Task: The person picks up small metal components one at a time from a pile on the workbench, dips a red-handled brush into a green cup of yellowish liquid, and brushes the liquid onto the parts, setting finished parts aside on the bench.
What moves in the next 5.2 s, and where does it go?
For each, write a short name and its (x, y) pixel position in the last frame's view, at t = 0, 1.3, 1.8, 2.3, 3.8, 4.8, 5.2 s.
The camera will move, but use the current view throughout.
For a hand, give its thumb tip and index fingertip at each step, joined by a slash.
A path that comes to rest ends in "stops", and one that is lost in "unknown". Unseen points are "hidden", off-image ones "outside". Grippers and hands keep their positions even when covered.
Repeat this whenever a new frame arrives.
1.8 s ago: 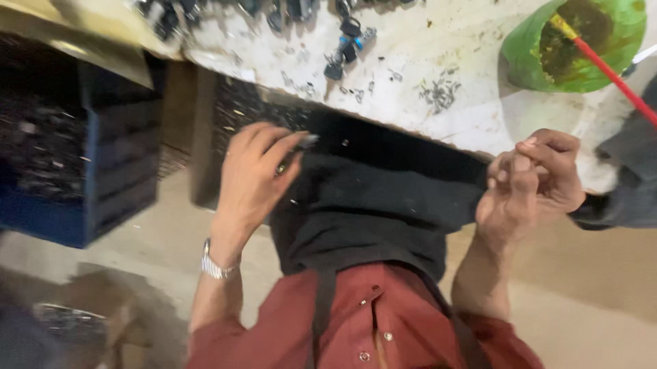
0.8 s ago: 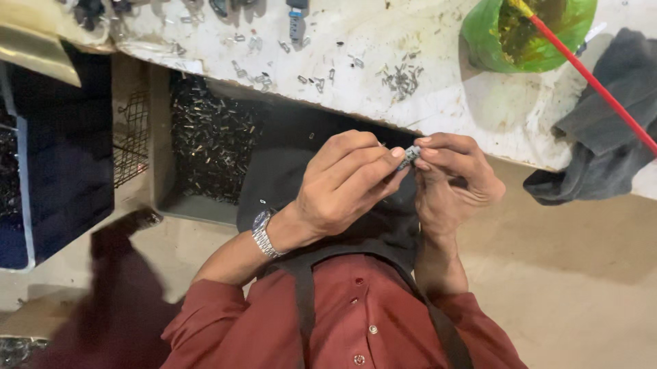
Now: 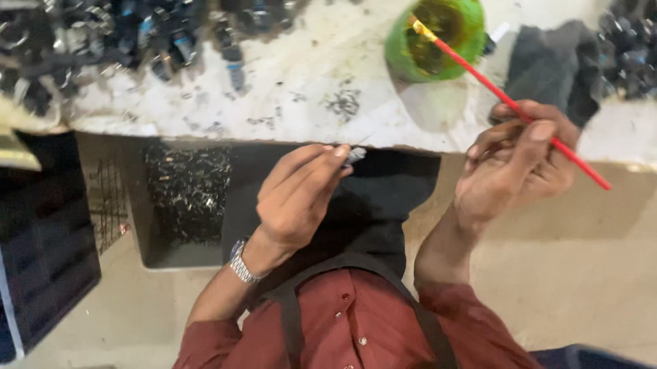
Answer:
red-handled brush: (510, 104) (505, 145) (489, 96) stops
lock cylinder with black keys: (351, 158) (318, 163) hidden hidden hidden hidden hidden
lock cylinder with black keys: (234, 66) (234, 66) (229, 80) (289, 157) (335, 138) hidden hidden
left hand: (344, 165)/(338, 152) (321, 162)/(304, 146) (231, 85)/(213, 79) (288, 154)/(285, 142) (339, 156)/(334, 121) (257, 153)/(257, 130) (230, 41)/(229, 13)
right hand: (562, 127)/(546, 110) (551, 186)/(533, 157) (392, 144)/(392, 132) (381, 124)/(376, 114) (391, 151)/(396, 146) (367, 155)/(366, 153) (388, 158)/(387, 150)

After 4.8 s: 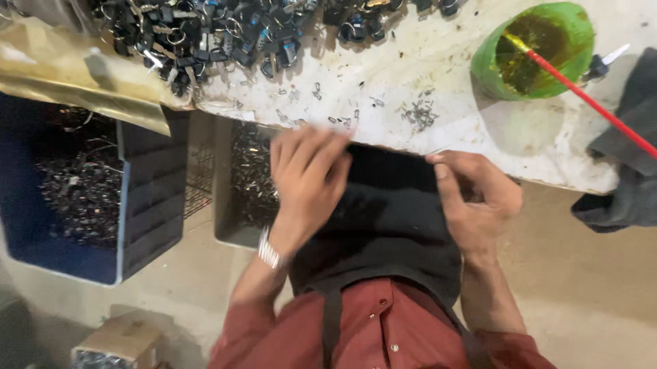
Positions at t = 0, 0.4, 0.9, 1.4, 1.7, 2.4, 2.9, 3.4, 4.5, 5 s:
red-handled brush: (590, 103) (590, 103) (590, 103) (590, 103) (590, 103) (590, 103) outside (572, 172) hidden hidden
lock cylinder with black keys: hidden hidden hidden (382, 53) (426, 168) (425, 166) (411, 154) (428, 143) hidden hidden
lock cylinder with black keys: hidden (362, 43) (376, 79) (393, 87) (393, 87) (393, 87) (393, 87) (393, 87) (366, 121) (438, 141)
left hand: (337, 144)/(343, 122) (335, 40)/(340, 15) (375, 50)/(363, 41) (367, 67)/(372, 41) (418, 176)/(414, 153) (431, 170)/(425, 151) (409, 166)/(402, 141) (429, 155)/(419, 132) (368, 134)/(366, 109) (426, 172)/(420, 149)
right hand: (446, 165)/(445, 162) (469, 172)/(470, 163) (462, 162)/(470, 156) (440, 168)/(445, 161) (450, 173)/(458, 171) (525, 147)/(530, 140) outside (651, 204)/(612, 198) (455, 128)/(458, 103) (453, 120)/(448, 97)

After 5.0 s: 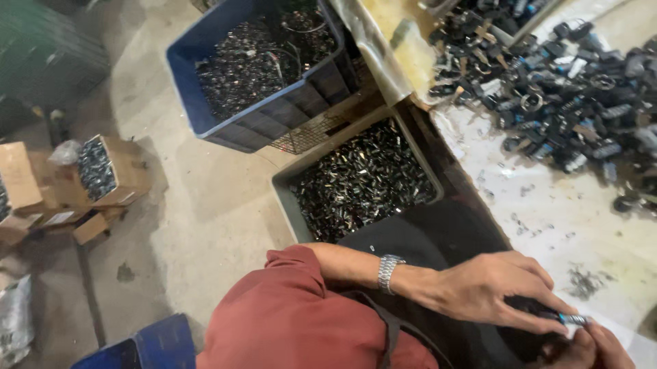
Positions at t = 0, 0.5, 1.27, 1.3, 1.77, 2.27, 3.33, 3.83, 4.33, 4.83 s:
lock cylinder with black keys: (560, 317) (575, 341) (581, 362) (581, 362) (587, 340) (598, 327) hidden hidden hidden hidden
lock cylinder with black keys: hidden hidden hidden hidden hidden hidden hidden (626, 262) (553, 359) (548, 357)
left hand: (552, 332)/(568, 313) (567, 346)/(591, 334) (561, 362)/(586, 351) (562, 361)/(588, 352) (569, 348)/(592, 331) (586, 333)/(609, 314) unknown
right hand: (568, 312)/(583, 294) (579, 355)/(596, 363) outside outside outside outside (622, 368)/(626, 364) (604, 337)/(627, 336) outside outside

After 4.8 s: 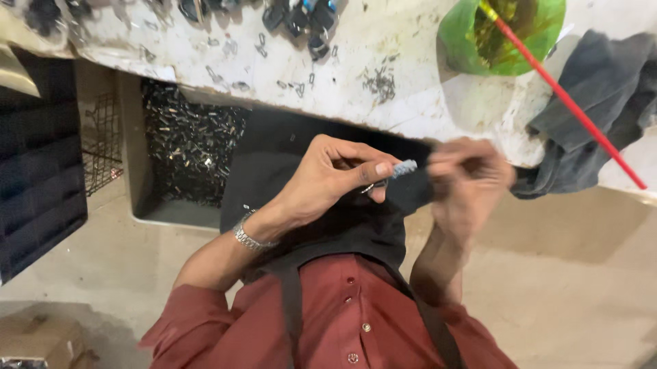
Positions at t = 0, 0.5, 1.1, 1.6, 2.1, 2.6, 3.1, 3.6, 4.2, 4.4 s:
red-handled brush: (563, 94) (609, 121) (515, 161) (556, 89) (573, 92) (573, 92) (573, 92) (583, 119) (578, 153) (562, 104)
lock cylinder with black keys: (396, 171) (389, 138) (390, 129) hidden hidden hidden hidden hidden hidden hidden
lock cylinder with black keys: (319, 39) (319, 39) (319, 39) (319, 39) (324, 47) (354, 128) (389, 145) (398, 130) (343, 146) hidden
left hand: (383, 166)/(397, 162) (377, 134)/(394, 133) (372, 123)/(388, 134) (218, 111)/(205, 95) (318, 54)/(315, 34) (362, 140)/(351, 112) (382, 159)/(381, 143) (391, 144)/(394, 117) (348, 139)/(337, 116) (291, 108)/(298, 76)
right hand: (461, 151)/(471, 150) outside/(630, 140) (585, 195)/(554, 186) (560, 120)/(559, 110) (386, 125)/(393, 95) (418, 119)/(421, 108) (404, 152)/(413, 148) (605, 143)/(580, 129) (595, 176)/(577, 154) (488, 116)/(496, 105)

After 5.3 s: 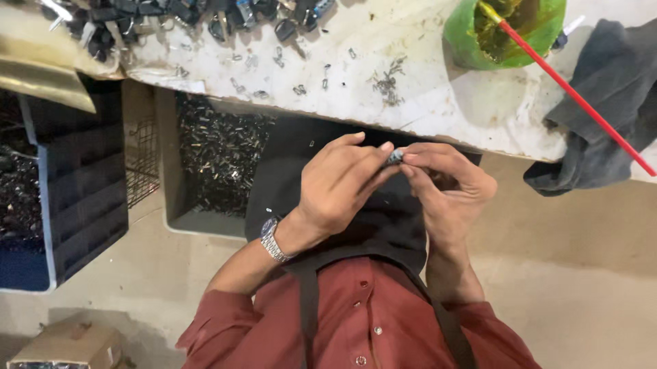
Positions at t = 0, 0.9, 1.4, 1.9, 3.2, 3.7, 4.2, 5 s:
red-handled brush: (568, 88) (568, 88) (620, 120) (612, 111) (582, 79) (591, 78) stops
lock cylinder with black keys: (393, 157) (402, 161) (390, 132) (393, 126) hidden hidden hidden hidden
lock cylinder with black keys: hidden hidden hidden hidden hidden (315, 79) (371, 123) (360, 125)
left hand: (393, 164)/(386, 142) (387, 168)/(392, 154) (383, 144)/(387, 116) (392, 141)/(390, 113) (343, 114)/(348, 91) (315, 82)/(323, 53) (372, 137)/(370, 106) (366, 137)/(358, 107)
right hand: (409, 164)/(416, 155) (407, 169)/(417, 165) (648, 143)/(604, 136) outside/(623, 126) (547, 109)/(572, 102) (392, 140)/(406, 100) (407, 131)/(427, 104) (395, 136)/(399, 108)

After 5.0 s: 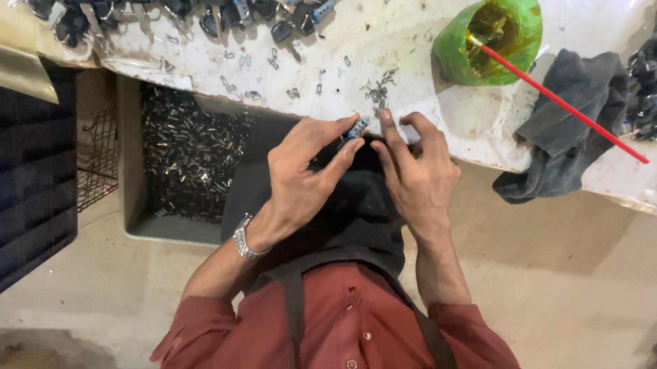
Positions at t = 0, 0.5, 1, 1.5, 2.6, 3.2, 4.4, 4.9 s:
red-handled brush: (558, 100) (558, 100) (558, 100) (608, 121) (556, 87) stops
lock cylinder with black keys: (352, 132) (386, 161) (388, 158) (379, 140) hidden hidden hidden hidden
lock cylinder with black keys: hidden hidden hidden hidden hidden (331, 109) (388, 160) (389, 158)
left hand: (357, 144)/(352, 115) (384, 171)/(382, 145) (380, 171)/(384, 147) (375, 152)/(373, 125) (325, 38)/outside (333, 117)/(319, 99) (387, 172)/(383, 148) (383, 168)/(382, 149)
right hand: (381, 145)/(387, 118) (400, 156)/(409, 152) (469, 142)/(471, 134) (634, 126)/(605, 118) (445, 138)/(455, 132) (405, 123)/(410, 118) (411, 156)/(427, 152) (401, 157)/(411, 154)

